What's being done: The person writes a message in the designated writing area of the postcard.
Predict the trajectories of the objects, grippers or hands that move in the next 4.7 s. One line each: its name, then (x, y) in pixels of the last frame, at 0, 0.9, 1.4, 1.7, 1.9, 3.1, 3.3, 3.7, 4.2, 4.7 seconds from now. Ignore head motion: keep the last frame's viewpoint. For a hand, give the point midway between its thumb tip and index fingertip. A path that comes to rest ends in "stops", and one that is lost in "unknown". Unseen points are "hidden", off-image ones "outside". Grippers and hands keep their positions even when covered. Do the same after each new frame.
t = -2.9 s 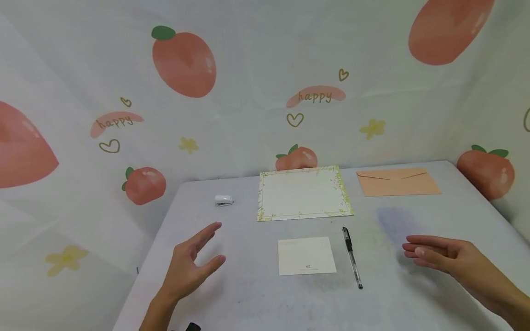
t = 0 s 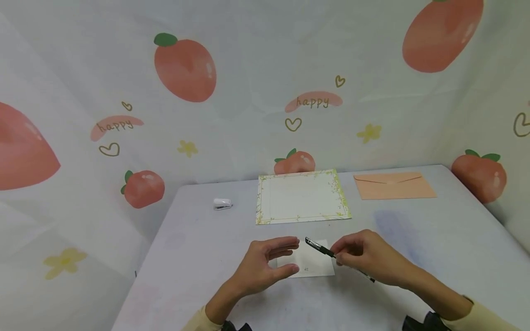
black gel pen with clear barrel: (340, 260) (325, 269) (324, 254) (327, 255) (330, 258) (332, 265) (333, 268) (356, 258) (369, 257) (365, 250)
pen cap with black clip: (313, 244) (297, 266) (294, 256) (297, 256) (301, 259) (300, 267) (301, 269) (279, 252) (271, 257) (259, 247)
left hand: (298, 256) (299, 269) (290, 258) (294, 258) (298, 261) (303, 272) (303, 274) (282, 261) (272, 261) (262, 252)
right hand: (333, 261) (325, 267) (330, 258) (325, 259) (317, 262) (315, 271) (316, 273) (334, 263) (348, 260) (343, 253)

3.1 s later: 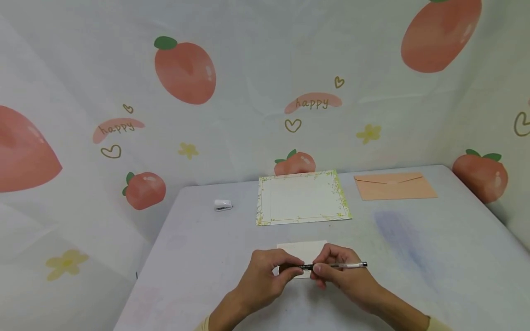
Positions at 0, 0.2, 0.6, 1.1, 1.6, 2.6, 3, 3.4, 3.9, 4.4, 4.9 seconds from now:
black gel pen with clear barrel: (331, 266) (332, 268) (356, 259) (369, 257) (365, 250) (357, 244) (357, 245) (361, 244) (350, 236) (337, 227) (318, 224)
pen cap with black clip: (300, 268) (301, 269) (278, 253) (271, 258) (259, 248) (239, 260) stops
left hand: (303, 272) (303, 275) (281, 262) (272, 262) (261, 252) (236, 257) (234, 256) (235, 245) (279, 263) (282, 262) (284, 263)
right hand: (314, 271) (315, 273) (333, 264) (348, 260) (343, 253) (335, 247) (336, 247) (341, 246) (330, 238) (316, 228) (299, 224)

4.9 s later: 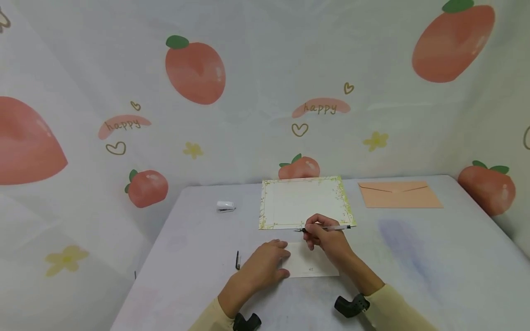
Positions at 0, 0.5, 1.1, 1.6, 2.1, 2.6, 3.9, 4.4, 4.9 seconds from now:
black gel pen with clear barrel: (323, 229) (318, 236) (315, 243) (315, 243) (314, 244) (313, 246) stops
right hand: (304, 229) (300, 239) (298, 245) (298, 245) (298, 247) (298, 250) stops

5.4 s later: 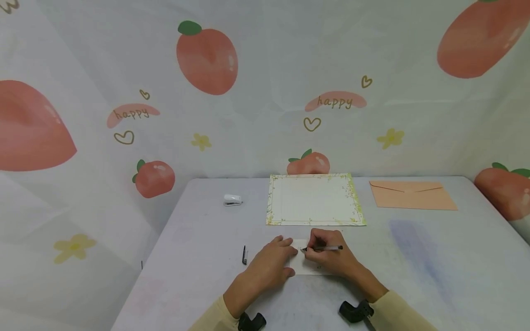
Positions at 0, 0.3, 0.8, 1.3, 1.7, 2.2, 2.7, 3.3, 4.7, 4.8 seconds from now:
black gel pen with clear barrel: (322, 248) (321, 248) (325, 246) (324, 246) (324, 247) (325, 247) (325, 247) stops
right hand: (307, 252) (306, 252) (310, 249) (309, 250) (309, 251) (311, 250) (311, 250) (316, 246) (314, 250) (314, 250)

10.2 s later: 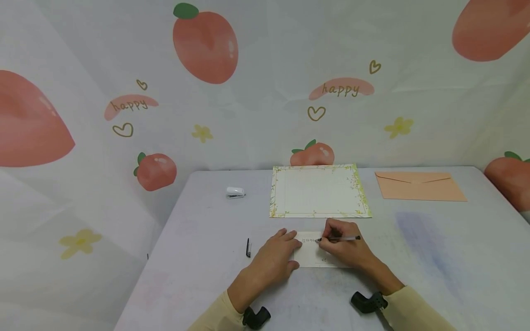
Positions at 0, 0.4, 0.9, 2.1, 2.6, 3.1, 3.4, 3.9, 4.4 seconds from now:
black gel pen with clear barrel: (338, 239) (340, 235) (341, 231) (409, 256) (396, 267) (395, 268) (393, 269) (392, 267) (380, 269)
pen cap with black clip: (248, 247) (248, 247) (248, 247) (248, 247) (248, 247) (249, 249) (250, 247) (264, 251) (298, 270)
right hand: (322, 243) (324, 239) (323, 234) (384, 256) (376, 267) (373, 268) (372, 268) (370, 267) (359, 269)

